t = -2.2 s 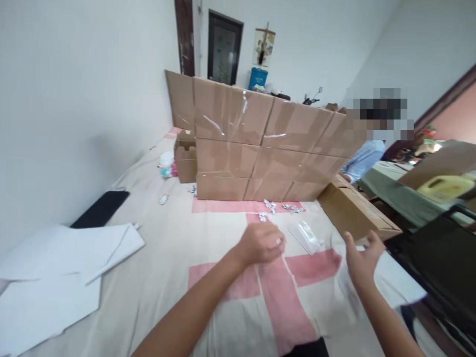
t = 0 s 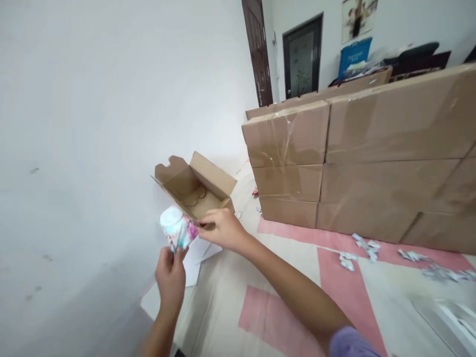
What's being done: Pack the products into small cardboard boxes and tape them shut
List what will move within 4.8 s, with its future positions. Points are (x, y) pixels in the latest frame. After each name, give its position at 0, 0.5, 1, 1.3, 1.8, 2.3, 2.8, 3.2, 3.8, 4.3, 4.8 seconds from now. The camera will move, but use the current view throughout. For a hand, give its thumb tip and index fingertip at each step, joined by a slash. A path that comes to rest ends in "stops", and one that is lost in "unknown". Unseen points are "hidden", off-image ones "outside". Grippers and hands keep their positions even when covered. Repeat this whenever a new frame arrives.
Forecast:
small narrow cardboard box: (197, 190) (317, 293) (311, 278) (313, 275) (316, 275) (329, 284) (304, 318) (305, 295) (303, 296) (317, 288) (301, 282)
pink and teal wet wipes pack: (177, 228) (272, 346) (288, 347) (296, 348) (288, 347) (313, 337) (348, 322) (320, 298) (319, 297) (323, 303) (306, 281)
left hand: (185, 243)/(178, 260) outside unknown
right hand: (197, 232)/(194, 227) outside outside/(342, 305) (370, 308)/(365, 290) (415, 317)/(420, 327) (408, 325)/(418, 337) (410, 327)/(409, 336) (401, 329)/(408, 343) (402, 329)/(401, 333) outside/(411, 302) (356, 321)/(358, 265)

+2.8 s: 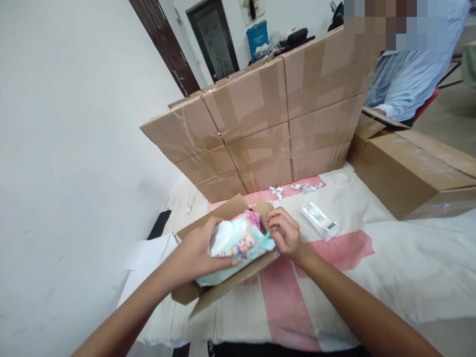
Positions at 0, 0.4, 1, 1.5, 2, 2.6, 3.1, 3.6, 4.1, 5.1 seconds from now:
small narrow cardboard box: (223, 255) (222, 241) (221, 242) (226, 232) (227, 235) (229, 241) (228, 243) (230, 238) (231, 236) (220, 236)
pink and teal wet wipes pack: (238, 241) (242, 239) (242, 239) (236, 240) (225, 232) hidden hidden hidden hidden hidden
left hand: (235, 260)/(225, 227) (234, 254)/(230, 236) (233, 254)/(230, 237) (217, 241)/(215, 226) (194, 251)/(187, 231) (200, 246)/(208, 242) (214, 264)/(213, 240) (215, 259)/(214, 234) (214, 254)/(212, 235) (333, 240)/(312, 202)
right hand: (274, 227)/(270, 231) (271, 230)/(269, 234) (271, 230)/(267, 232) (267, 245)/(267, 213) (252, 239)/(253, 206) (252, 238)/(246, 228) (252, 239)/(246, 226) (315, 354)/(312, 351) unknown

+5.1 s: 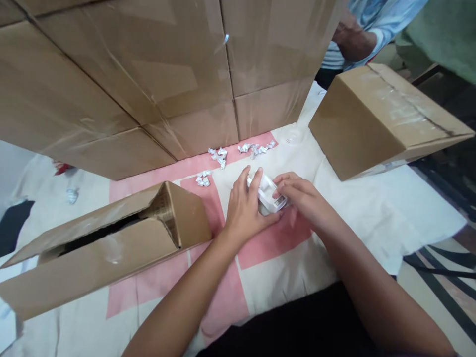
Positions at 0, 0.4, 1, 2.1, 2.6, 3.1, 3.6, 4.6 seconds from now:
left hand: (282, 212)/(262, 168) (275, 204)/(247, 165) (275, 204)/(243, 166) (273, 205)/(245, 168) stops
right hand: (278, 189)/(277, 199) (274, 194)/(285, 207) (267, 195)/(291, 208) (270, 201)/(288, 211) (271, 202)/(289, 211) (271, 200)/(292, 211) (272, 201)/(287, 212) (271, 201)/(293, 213)

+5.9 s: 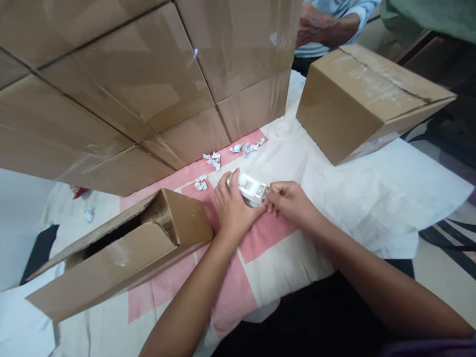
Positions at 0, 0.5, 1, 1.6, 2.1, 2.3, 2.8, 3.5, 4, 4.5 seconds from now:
small narrow cardboard box: (123, 253) (123, 253) (123, 253) (123, 253) (121, 251) (114, 250) (119, 243) (129, 239) stops
strip of clear tape: hidden (259, 202) (259, 207) (15, 281) (109, 232) (128, 223) (133, 224) (154, 220) stops
left hand: (264, 201)/(238, 170) (254, 199)/(245, 179) (259, 204)/(260, 200) (32, 240)/(74, 253) (115, 214)/(132, 222) (133, 215)/(136, 215) (138, 222)/(143, 218) (158, 222)/(148, 191) (152, 203)/(152, 204) (143, 195)/(152, 203)
right hand: (267, 198)/(282, 203) (261, 203)/(271, 215) (258, 208)/(266, 215) (191, 245)/(165, 213) (167, 253)/(148, 215) (168, 252)/(146, 216) stops

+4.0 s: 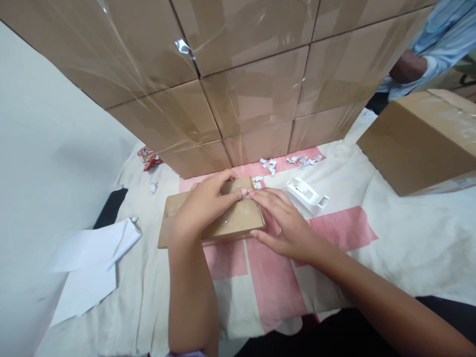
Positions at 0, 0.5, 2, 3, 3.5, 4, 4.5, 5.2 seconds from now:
small narrow cardboard box: (214, 214) (212, 214) (199, 219) stops
strip of clear tape: (243, 202) (243, 202) (230, 200) stops
crumpled white paper scrap: (268, 165) (268, 165) (267, 164) (314, 191) (320, 188) (320, 189) (353, 156) hidden
left hand: (245, 188)/(239, 189) (237, 180)/(238, 189) (226, 196)/(227, 185) (322, 199)/(323, 185) (308, 186)/(310, 193) (301, 169)/(288, 158) (278, 161)/(276, 161) (324, 148)/(325, 146)
right hand: (252, 231)/(246, 194) (252, 232)/(247, 196) (266, 163)/(264, 166) (326, 194)/(324, 198) (335, 187)/(334, 194) (328, 189)/(328, 196) (356, 179)/(349, 162) (394, 166)/(388, 151)

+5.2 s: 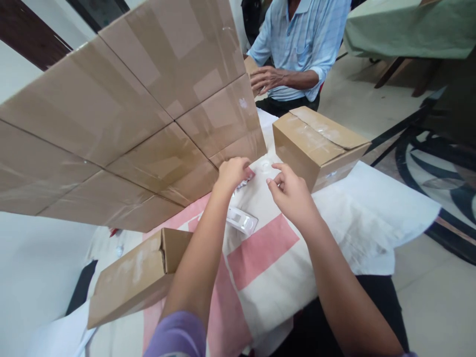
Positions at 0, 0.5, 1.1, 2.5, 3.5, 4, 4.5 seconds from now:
crumpled white paper scrap: hidden hidden (254, 187) (236, 177) (229, 173) stops
left hand: (242, 171)/(247, 167) (242, 166)/(244, 169) (243, 186)/(244, 186) (243, 265)/(245, 262) (208, 249)/(214, 246) (201, 255)/(202, 248) (119, 289)/(115, 275)
right hand: (270, 182)/(269, 169) (270, 182)/(267, 173) (262, 190)/(256, 194) (234, 175)/(239, 175) (196, 245)/(209, 238) (208, 248)/(212, 249) (193, 250)/(188, 256)

